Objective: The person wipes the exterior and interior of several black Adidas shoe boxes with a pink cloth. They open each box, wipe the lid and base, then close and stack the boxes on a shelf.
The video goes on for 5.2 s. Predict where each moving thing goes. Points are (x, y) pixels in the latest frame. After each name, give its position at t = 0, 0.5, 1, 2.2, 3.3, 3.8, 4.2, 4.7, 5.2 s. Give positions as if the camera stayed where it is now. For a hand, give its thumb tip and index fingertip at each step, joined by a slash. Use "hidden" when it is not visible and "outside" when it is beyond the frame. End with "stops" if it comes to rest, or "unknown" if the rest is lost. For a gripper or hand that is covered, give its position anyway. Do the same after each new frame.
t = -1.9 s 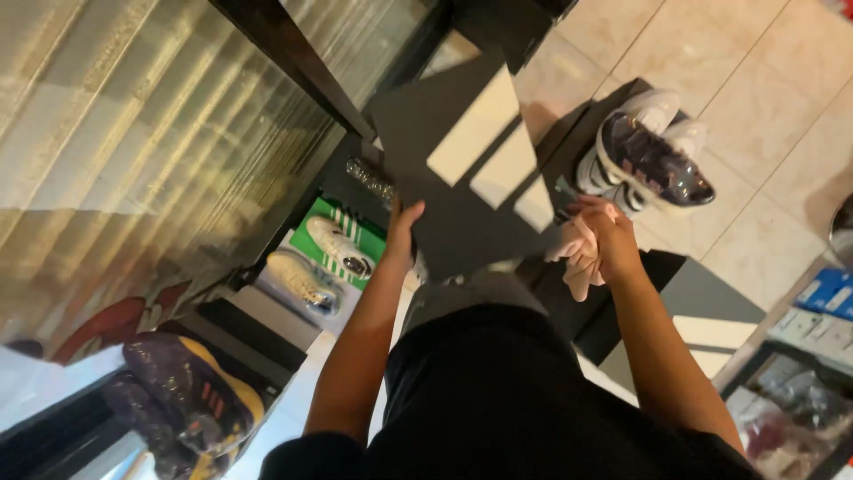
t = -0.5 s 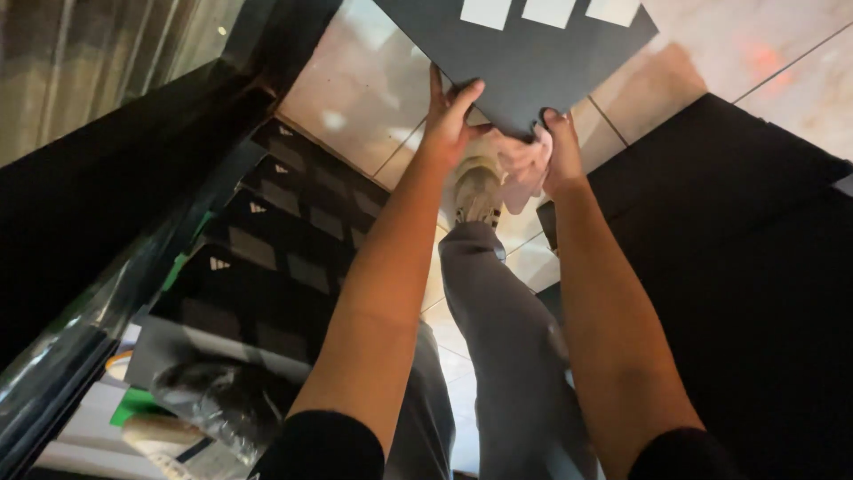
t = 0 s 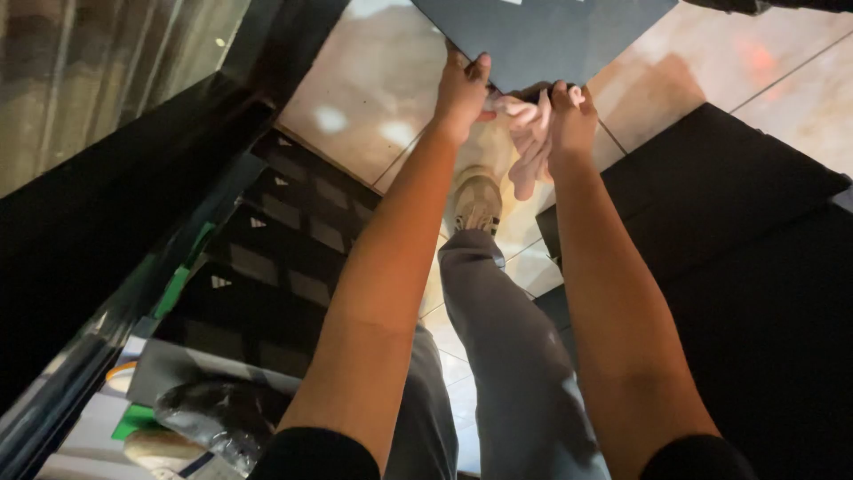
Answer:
pink cloth: (529, 133) (544, 143) outside outside outside outside outside outside outside
black Adidas shoe box: (540, 29) (690, 102) stops
left hand: (489, 56)/(478, 47) (508, 86)/(479, 71) outside outside outside outside outside outside outside
right hand: (560, 90)/(567, 103) (571, 124)/(582, 130) outside outside outside outside outside outside outside

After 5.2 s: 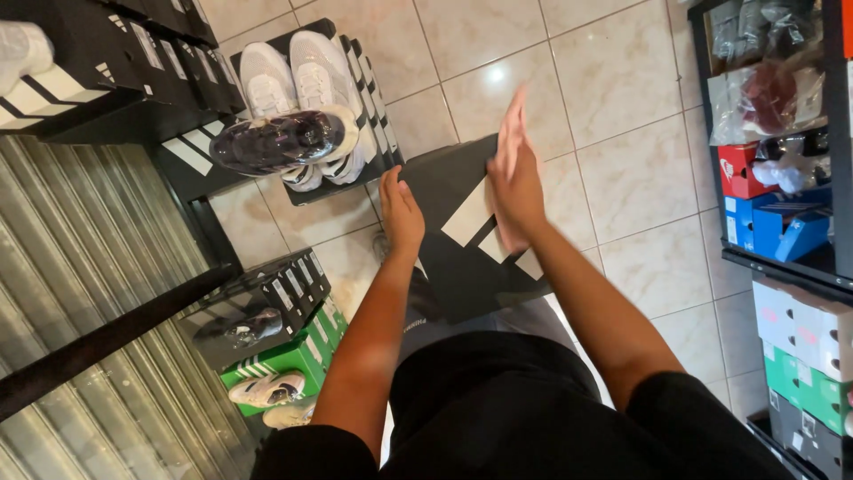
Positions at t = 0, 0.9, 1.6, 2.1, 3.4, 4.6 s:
pink cloth: (509, 167) (523, 259) (438, 326) (448, 286) (409, 231) (377, 308)
black Adidas shoe box: (473, 229) (461, 230) (476, 229) (463, 242) (474, 235) (453, 293)
left hand: (403, 184)/(399, 168) (398, 180)/(397, 166) (399, 179)/(396, 165) (445, 279)/(446, 269) (393, 215)/(404, 217) (337, 361)/(320, 329)
right hand: (490, 172)/(510, 144) (512, 210)/(534, 212) (470, 322)/(466, 317) (480, 288)/(480, 261) (493, 269)/(529, 210) (410, 313)/(403, 296)

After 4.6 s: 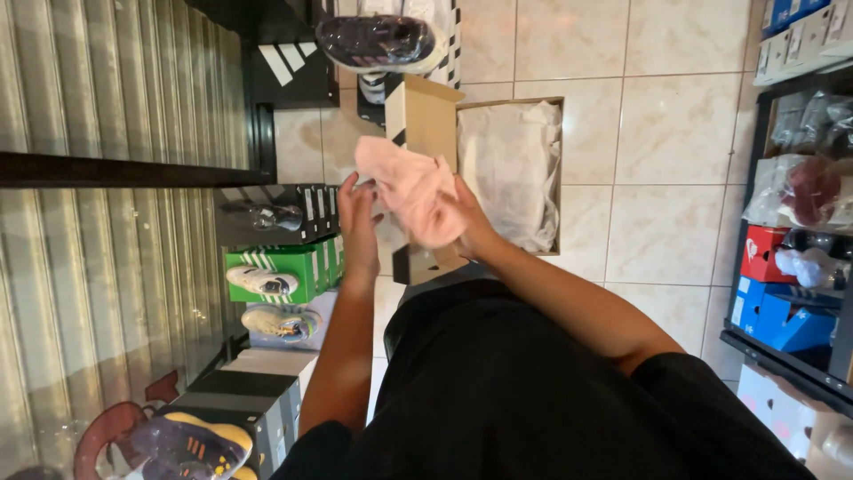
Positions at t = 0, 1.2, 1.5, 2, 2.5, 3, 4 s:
pink cloth: (411, 189) (387, 188) (425, 130) (437, 168) (433, 230) (427, 240) (397, 132)
black Adidas shoe box: (486, 179) (449, 187) (445, 184) (451, 177) (451, 175) (458, 179) (453, 165)
right hand: (436, 205)/(436, 188) (370, 206)/(369, 196) (433, 143)/(437, 123) (448, 174)/(449, 165) (431, 236)/(430, 226) (426, 256)/(423, 250) (393, 144)/(396, 129)

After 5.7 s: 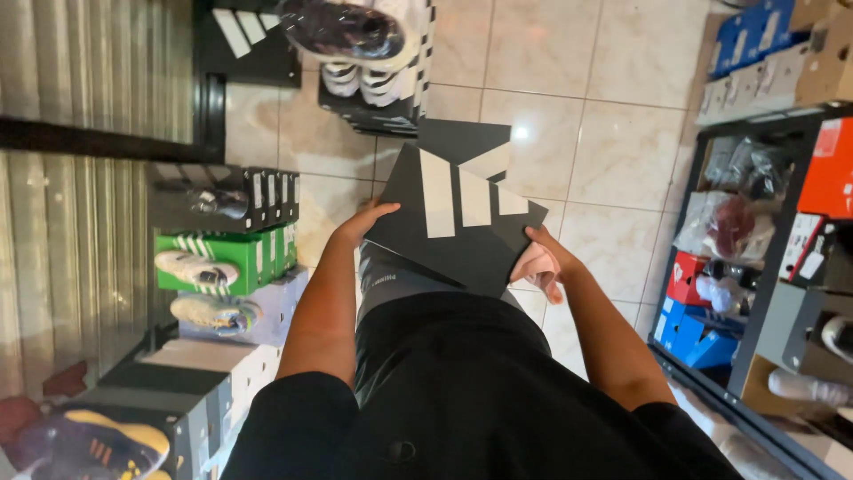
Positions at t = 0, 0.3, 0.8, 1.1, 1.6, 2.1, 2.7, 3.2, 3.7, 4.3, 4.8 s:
pink cloth: (537, 271) (500, 269) (314, 237) (275, 171) (291, 89) (299, 75) (294, 65) (262, 84) (266, 182) (480, 151) (494, 139)
black Adidas shoe box: (456, 220) (400, 229) (208, 187) (167, 116) (209, 47) (234, 37) (240, 32) (225, 17) stops
left hand: (400, 206)/(384, 198) (336, 228)/(331, 209) (137, 203)/(145, 190) (96, 128)/(97, 124) (170, 67)/(170, 79) (208, 69)/(201, 72) (218, 70)/(203, 74) (216, 69)/(210, 69) (263, 168)/(271, 163) (407, 152)/(403, 144) (437, 132)/(420, 116)
right hand: (568, 303)/(514, 265) (488, 232)/(481, 248) (272, 202)/(307, 179) (235, 135)/(264, 118) (264, 65)/(288, 61) (282, 51)/(297, 55) (284, 41)/(292, 42) (272, 58)/(276, 55) (267, 170)/(274, 153) (455, 164)/(478, 146) (471, 162)/(476, 140)

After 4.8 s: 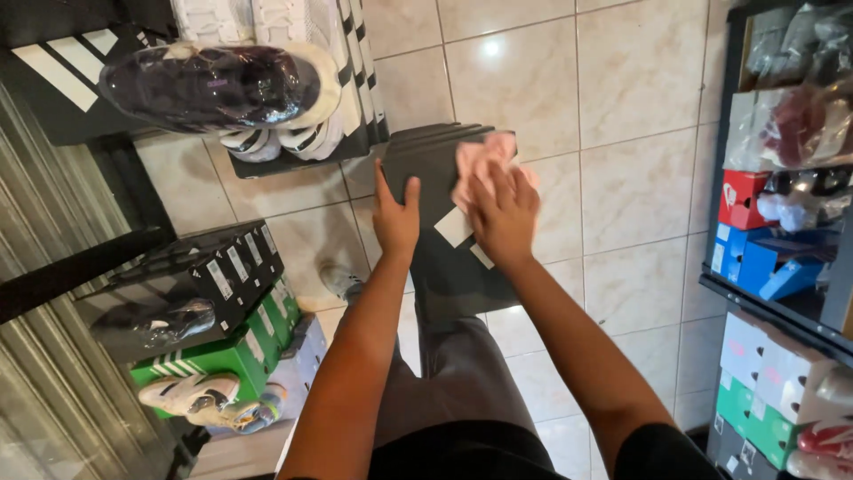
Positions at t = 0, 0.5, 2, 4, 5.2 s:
pink cloth: (490, 168) (463, 141) (444, 274) (443, 333) (402, 210)
black Adidas shoe box: (460, 227) (460, 227) (469, 211) (471, 214) (475, 215)
left hand: (410, 179)/(379, 161) (419, 182)/(388, 164) (398, 174)/(379, 158) (402, 172)/(383, 159) (400, 216)/(399, 197)
right hand: (468, 205)/(467, 178) (444, 139)/(459, 139) (444, 304)/(436, 280) (425, 321)/(428, 325) (488, 253)/(547, 198)

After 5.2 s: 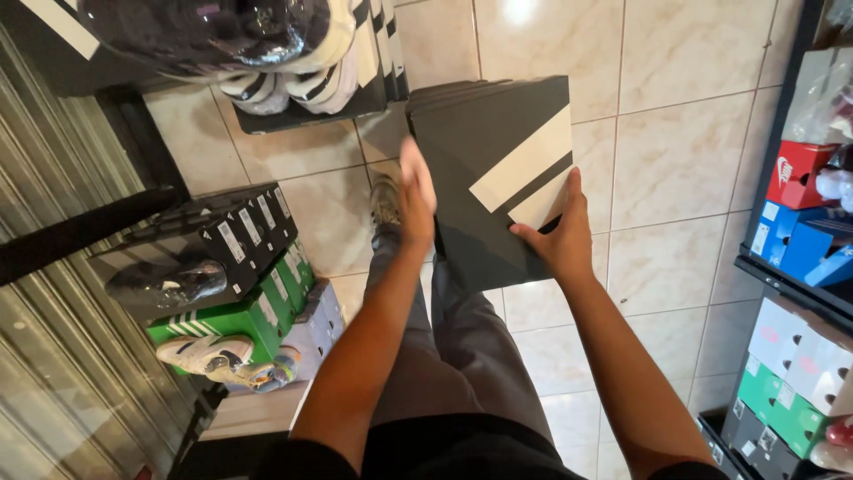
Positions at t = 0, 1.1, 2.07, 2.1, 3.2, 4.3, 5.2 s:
pink cloth: (416, 176) (418, 267) (323, 257) (317, 253) (340, 268) (353, 281) (604, 285)
black Adidas shoe box: (496, 184) (493, 192) (405, 237) (403, 232) (404, 211) (410, 206) (460, 196)
left hand: (413, 183)/(412, 161) (413, 267)/(412, 251) (305, 284)/(302, 246) (302, 279)/(296, 242) (306, 268)/(281, 232) (306, 259)/(286, 226) (350, 239)/(370, 238)
right hand: (509, 226)/(580, 166) (523, 245)/(572, 201) (316, 278)/(296, 261) (315, 301)/(302, 277) (341, 297)/(328, 274) (356, 314)/(349, 298) (592, 256)/(586, 253)

